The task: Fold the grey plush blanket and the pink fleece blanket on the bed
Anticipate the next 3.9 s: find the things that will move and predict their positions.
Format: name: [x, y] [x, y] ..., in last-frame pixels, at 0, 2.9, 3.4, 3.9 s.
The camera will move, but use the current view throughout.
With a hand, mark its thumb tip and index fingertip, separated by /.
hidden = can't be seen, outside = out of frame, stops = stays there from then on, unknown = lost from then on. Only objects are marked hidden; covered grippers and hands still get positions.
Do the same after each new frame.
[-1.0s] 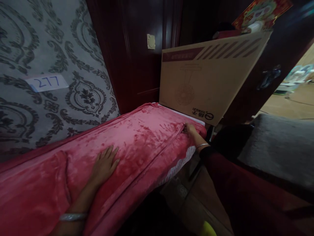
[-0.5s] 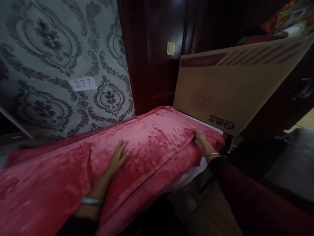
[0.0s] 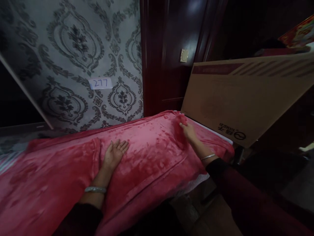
right hand: [177, 123]/[175, 126] [132, 196]/[123, 187] [177, 166]/[173, 153] [178, 163]/[173, 153]

